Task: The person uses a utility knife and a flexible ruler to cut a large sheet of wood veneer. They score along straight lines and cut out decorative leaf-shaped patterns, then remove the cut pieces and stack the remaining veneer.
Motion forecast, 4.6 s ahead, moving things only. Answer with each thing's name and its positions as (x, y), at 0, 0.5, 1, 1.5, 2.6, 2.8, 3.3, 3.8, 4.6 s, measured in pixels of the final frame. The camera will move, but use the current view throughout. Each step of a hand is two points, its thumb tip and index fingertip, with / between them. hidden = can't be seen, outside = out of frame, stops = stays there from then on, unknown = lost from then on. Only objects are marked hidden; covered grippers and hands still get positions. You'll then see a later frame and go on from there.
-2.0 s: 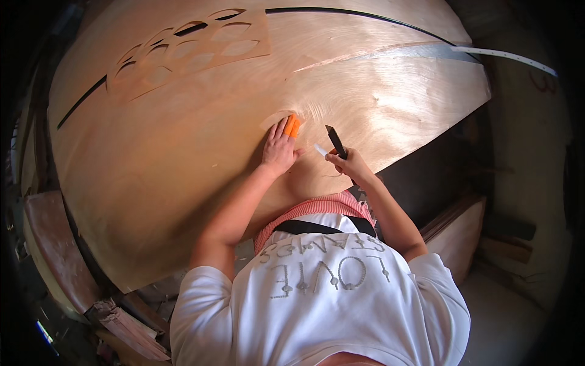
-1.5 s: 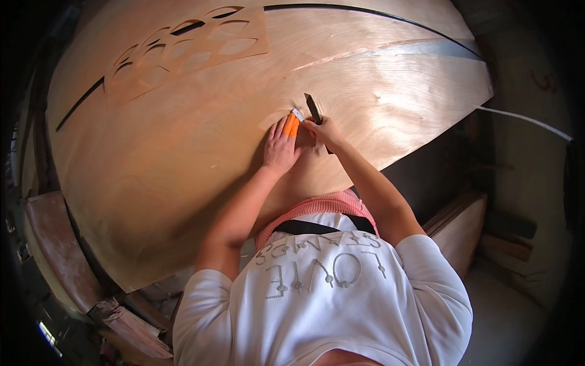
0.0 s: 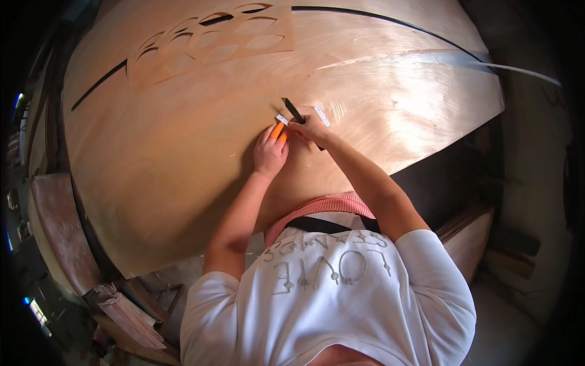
black utility knife: (298, 117) (297, 121) (313, 107) (324, 117) (367, 135) (367, 135) (302, 37) (285, 107) (294, 45)
veneer offcut with leaf-shaped holes: (211, 44) (211, 44) (211, 44) (211, 44) (211, 44) (211, 44) (209, 48) (206, 69) (260, 289)
long black flexible ruler: (309, 9) (309, 9) (309, 9) (309, 9) (309, 9) (309, 9) (309, 9) (309, 9) (258, 43)
white tape strip: (284, 121) (294, 122) (304, 123) (313, 124) (315, 134) stops
left hand: (288, 143)/(284, 131) (291, 143)/(282, 124) (296, 124)/(298, 112) (303, 131)/(299, 124) (281, 120)/(271, 102) (240, 109)/(222, 96) (234, 115)/(216, 102) (209, 64)/(221, 60) (266, 300)/(261, 311)
right hand: (290, 124)/(294, 130) (301, 124)/(307, 127) (304, 113)/(307, 120) (318, 126)/(320, 133) (359, 130)/(355, 138) (360, 130)/(354, 138) (303, 49)/(305, 34) (293, 94)/(289, 88) (297, 33)/(297, 33)

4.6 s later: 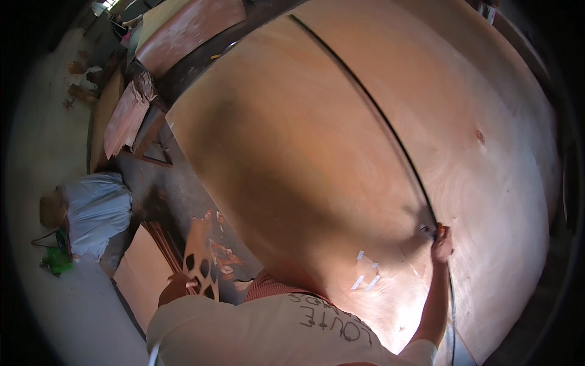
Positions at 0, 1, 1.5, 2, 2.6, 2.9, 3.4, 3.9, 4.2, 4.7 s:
black utility knife: (430, 231) (369, 267) (322, 240) (290, 196) (275, 163) (266, 158) (251, 156) (233, 78) (237, 58) (169, 129)
veneer offcut with leaf-shaped holes: (200, 259) (261, 220) stops
long black flexible ruler: (423, 192) (358, 213) (354, 210) (354, 210) (354, 210) (354, 210) (354, 210) (207, 99) (207, 101) (196, 90)
large wood veneer sheet: (393, 174) (393, 174) (393, 174) (393, 174) (393, 174) (393, 174) (393, 174) (393, 174) (239, 75) (198, 121)
left hand: (193, 269)/(180, 264) (240, 251)/(235, 232) (198, 294)/(195, 286) (182, 264)/(182, 258) (156, 193)/(157, 186) (154, 154)/(157, 148) (179, 98)/(184, 86) (197, 88)/(201, 83) (192, 82)/(197, 80) (191, 86)/(196, 85)
right hand: (440, 230)/(440, 228) (365, 270)/(370, 258) (314, 234)/(323, 223) (282, 189)/(295, 180) (271, 155)/(282, 152) (262, 154)/(272, 153) (249, 153)/(259, 154) (232, 81)/(242, 72) (232, 62)/(238, 61) (171, 123)/(175, 124)

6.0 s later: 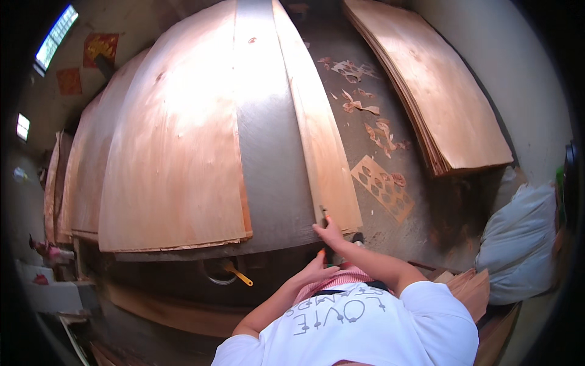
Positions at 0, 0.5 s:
black utility knife: (324, 219) (429, 187)
long black flexible ruler: (328, 256) (429, 224)
large wood veneer sheet: (315, 119) (353, 118)
left hand: (340, 268)/(330, 250) (364, 234)/(360, 231)
right hand: (317, 225)/(326, 218) (419, 192)/(419, 194)

